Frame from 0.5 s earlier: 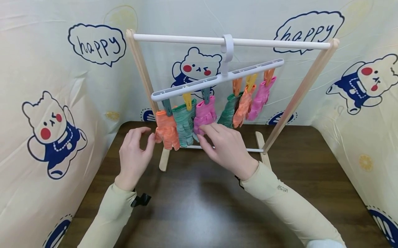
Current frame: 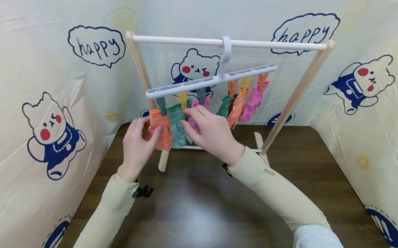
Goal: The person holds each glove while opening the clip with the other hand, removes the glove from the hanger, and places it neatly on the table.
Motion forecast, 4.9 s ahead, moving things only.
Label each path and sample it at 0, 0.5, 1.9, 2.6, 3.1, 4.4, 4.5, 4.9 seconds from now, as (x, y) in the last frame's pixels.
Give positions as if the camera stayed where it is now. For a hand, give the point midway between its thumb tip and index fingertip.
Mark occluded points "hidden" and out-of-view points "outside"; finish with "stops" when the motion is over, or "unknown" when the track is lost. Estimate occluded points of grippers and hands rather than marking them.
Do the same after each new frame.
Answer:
orange knit glove: (160, 129) (168, 130) (168, 133) (168, 136) (168, 136) (166, 141) (165, 141) (160, 142)
left hand: (150, 123) (155, 119) (156, 122) (156, 122) (156, 123) (151, 130) (150, 131) (146, 133)
right hand: (177, 119) (165, 112) (154, 103) (155, 100) (155, 98) (157, 100) stops

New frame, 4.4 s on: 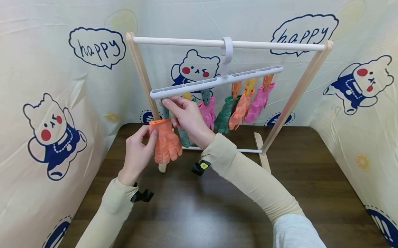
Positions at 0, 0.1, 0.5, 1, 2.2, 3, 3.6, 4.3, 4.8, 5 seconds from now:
orange knit glove: (165, 141) (165, 141) (160, 142) (156, 144) (133, 151) (135, 162) (132, 163) (131, 162) (125, 165) (125, 165)
left hand: (151, 131) (150, 131) (146, 133) (141, 135) (122, 142) (140, 170) (137, 173) (141, 165) (151, 154) (156, 149)
right hand: (157, 100) (157, 100) (158, 102) (168, 109) (211, 146) (213, 152) (215, 150) (215, 149) (218, 141) (216, 138)

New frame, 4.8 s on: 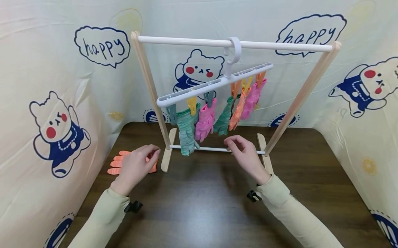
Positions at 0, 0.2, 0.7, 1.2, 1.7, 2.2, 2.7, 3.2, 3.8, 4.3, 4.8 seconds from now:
green knit glove: (188, 131) (188, 131) (188, 131) (188, 131) (189, 133) (190, 133) (190, 135) (188, 135) (188, 134) (186, 137) (182, 141)
left hand: (154, 153) (159, 149) (169, 140) (177, 134) (181, 124) (181, 123) (181, 124) (180, 124) (179, 125) (175, 132) (172, 137)
right hand: (220, 142) (219, 138) (214, 130) (203, 117) (194, 105) (186, 103) (184, 103) (182, 100) (184, 100) stops

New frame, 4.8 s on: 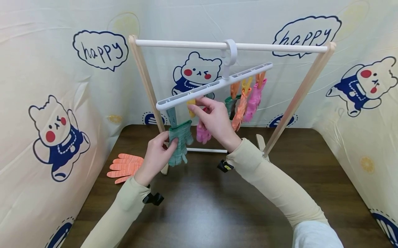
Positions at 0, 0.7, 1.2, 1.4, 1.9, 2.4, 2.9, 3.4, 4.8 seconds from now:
green knit glove: (180, 143) (177, 147) (174, 148) (176, 149) (193, 155) (192, 170) (191, 169) (191, 167) (193, 169)
left hand: (171, 139) (168, 143) (167, 147) (169, 149) (183, 160) (194, 179) (193, 176) (193, 176) (187, 152)
right hand: (183, 103) (194, 113) (212, 123) (218, 129) (227, 132) (229, 133) (229, 135) (228, 136) (227, 133)

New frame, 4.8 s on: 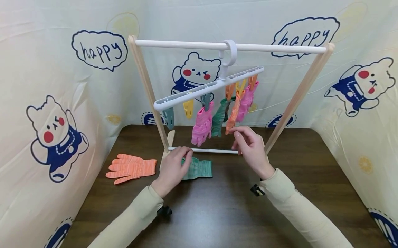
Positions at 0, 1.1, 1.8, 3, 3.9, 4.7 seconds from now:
pink knit glove: (203, 125) (203, 125) (203, 126) (206, 128) (199, 140) (202, 147)
left hand: (186, 153) (193, 124) (194, 121) (195, 124) (191, 135) (193, 143)
right hand: (227, 133) (209, 106) (200, 101) (196, 94) (197, 99) (210, 121)

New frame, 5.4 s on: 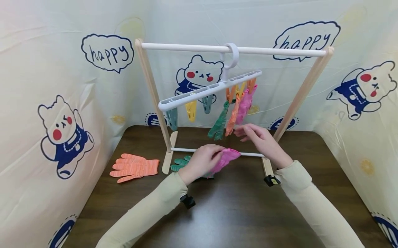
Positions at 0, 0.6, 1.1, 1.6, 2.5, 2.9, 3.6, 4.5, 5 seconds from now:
pink knit glove: (225, 158) (240, 171) (244, 175) (242, 175) (238, 172) (238, 172) (234, 172) stops
left hand: (219, 152) (239, 162) (247, 167) (241, 176) (236, 176) (236, 174) (223, 146) (219, 115) (218, 112)
right hand: (235, 129) (247, 134) (247, 136) (248, 137) (255, 135) (257, 136) (254, 132) (237, 105) (229, 92)

